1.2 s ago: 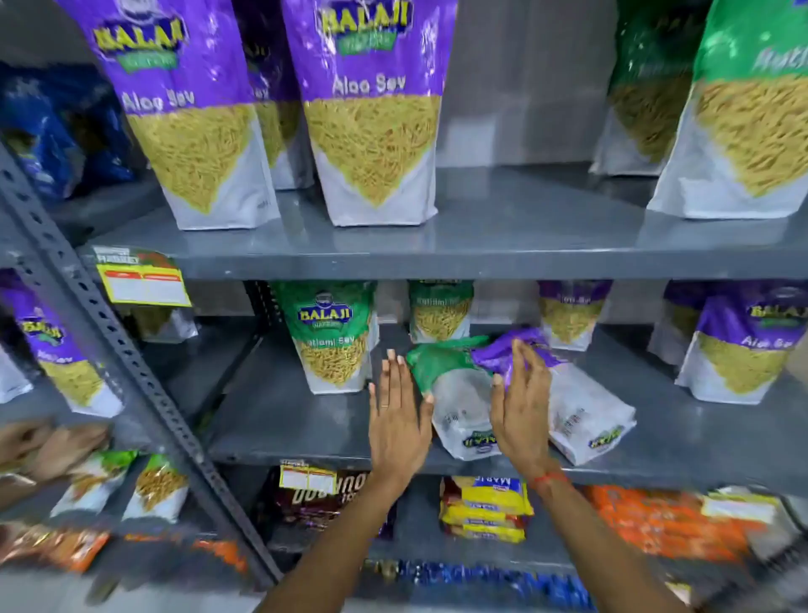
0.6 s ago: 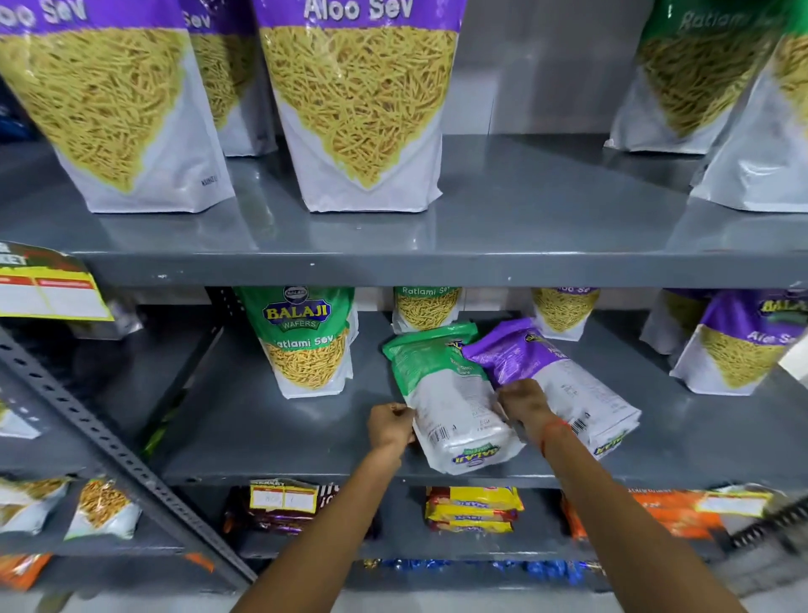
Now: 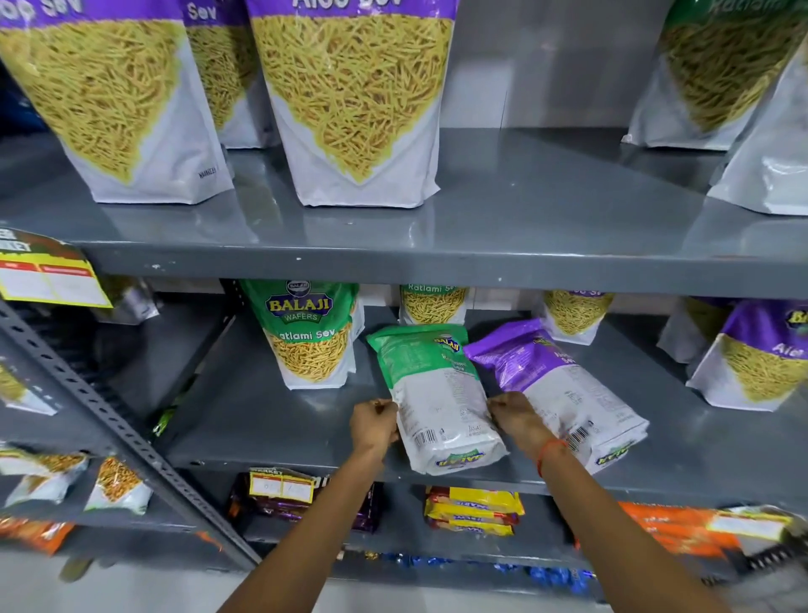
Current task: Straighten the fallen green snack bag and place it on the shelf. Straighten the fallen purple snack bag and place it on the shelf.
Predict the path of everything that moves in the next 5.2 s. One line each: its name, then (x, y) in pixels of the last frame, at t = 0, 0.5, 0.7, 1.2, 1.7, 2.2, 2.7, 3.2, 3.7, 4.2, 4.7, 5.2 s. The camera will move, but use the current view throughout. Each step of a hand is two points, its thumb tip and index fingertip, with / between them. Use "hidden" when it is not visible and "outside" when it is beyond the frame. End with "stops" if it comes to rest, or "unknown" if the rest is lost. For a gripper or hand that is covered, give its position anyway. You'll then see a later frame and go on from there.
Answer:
green Ratlami Sev snack bag: (436, 398) (445, 343) (448, 350) (437, 353) (431, 350) (437, 340) stops
purple Aloo Sev snack bag: (562, 392) (562, 392) (562, 392) (562, 392) (562, 392) (571, 386) (553, 397) (604, 351) (616, 354) (601, 352) (622, 347) (672, 339)
left hand: (394, 408)/(400, 413) (390, 347)/(394, 346) (414, 380)/(402, 364) (458, 380)/(416, 361) (411, 366)/(407, 344) (493, 398)/(461, 360) (519, 416)/(519, 421) (554, 359)/(560, 354) (649, 385)/(600, 375) (601, 373)/(576, 350) (596, 357)/(547, 322) (757, 394)/(692, 345)
right hand: (490, 411)/(485, 424) (497, 357)/(491, 360) (492, 386)/(485, 375) (477, 406)/(464, 393) (446, 386)/(464, 353) (514, 365)/(531, 351) (604, 393)/(611, 405) (660, 352)/(650, 356) (657, 402)/(648, 401) (619, 380)/(654, 346) (652, 358)/(663, 346) (794, 389)/(796, 381)

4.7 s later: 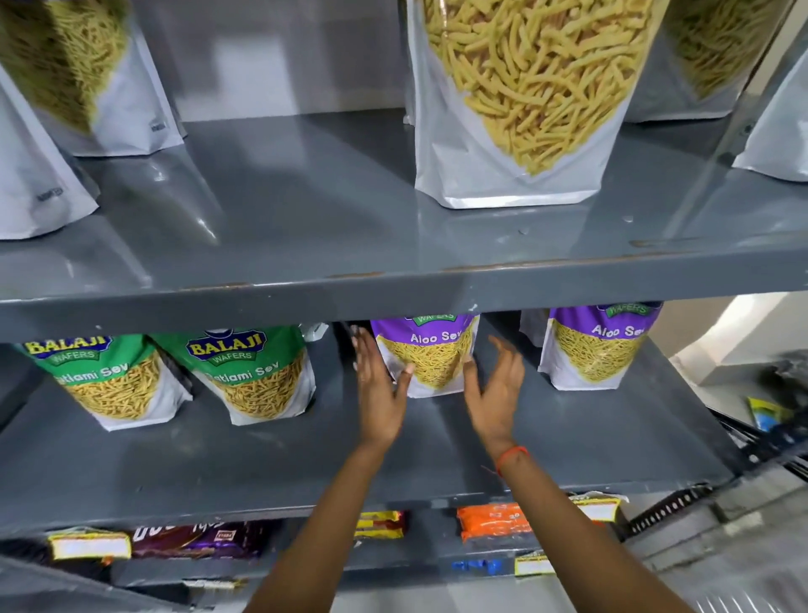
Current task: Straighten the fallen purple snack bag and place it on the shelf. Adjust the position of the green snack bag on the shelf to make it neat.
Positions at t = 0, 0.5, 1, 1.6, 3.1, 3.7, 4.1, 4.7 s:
green Ratlami Sev snack bag: (246, 369) (246, 369) (246, 369) (246, 369) (246, 369) (246, 369) (234, 355) (254, 396)
purple Aloo Sev snack bag: (427, 350) (457, 340) (457, 340) (457, 340) (469, 388) (468, 397) (476, 398) (476, 398)
purple Aloo Sev snack bag: (596, 344) (597, 335) (652, 362) (685, 383) (682, 406) (682, 406) (682, 406) hidden
left hand: (412, 361)/(365, 327) (584, 377)/(531, 331) (629, 446)/(589, 423) (643, 467)/(611, 432) (445, 484)/(428, 444) (428, 466)/(353, 395) (266, 403)/(183, 386) (228, 485)/(223, 454)
right hand: (467, 356)/(486, 339) (615, 369)/(631, 356) (672, 430)/(665, 408) (695, 452)/(701, 422) (498, 463)/(501, 428) (500, 454)/(505, 428) (301, 410)/(303, 390) (266, 463)/(289, 432)

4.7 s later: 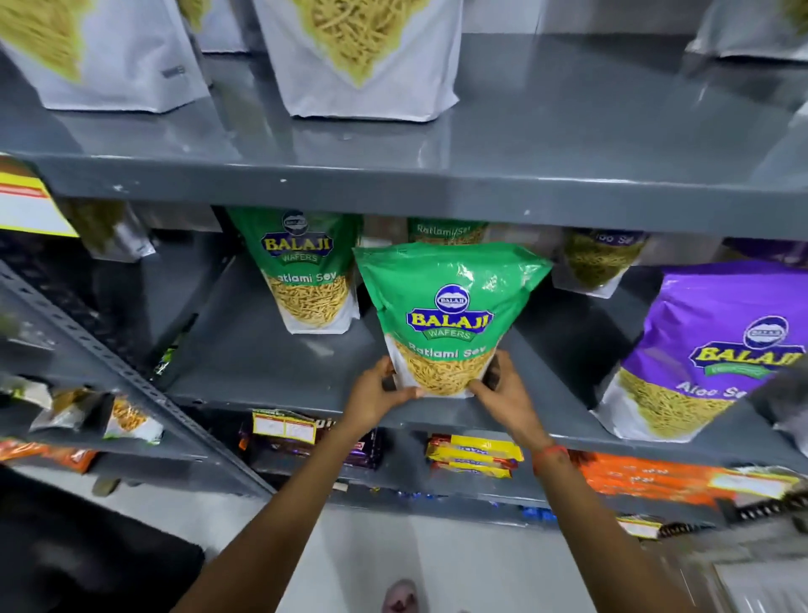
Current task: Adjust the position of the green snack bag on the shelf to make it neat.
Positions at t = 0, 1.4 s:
green Ratlami Sev snack bag: (448, 320) (484, 337)
green Ratlami Sev snack bag: (303, 267) (322, 268)
left hand: (429, 395)/(407, 369) (301, 323)/(287, 310)
right hand: (461, 382)/(475, 359) (324, 329)/(342, 304)

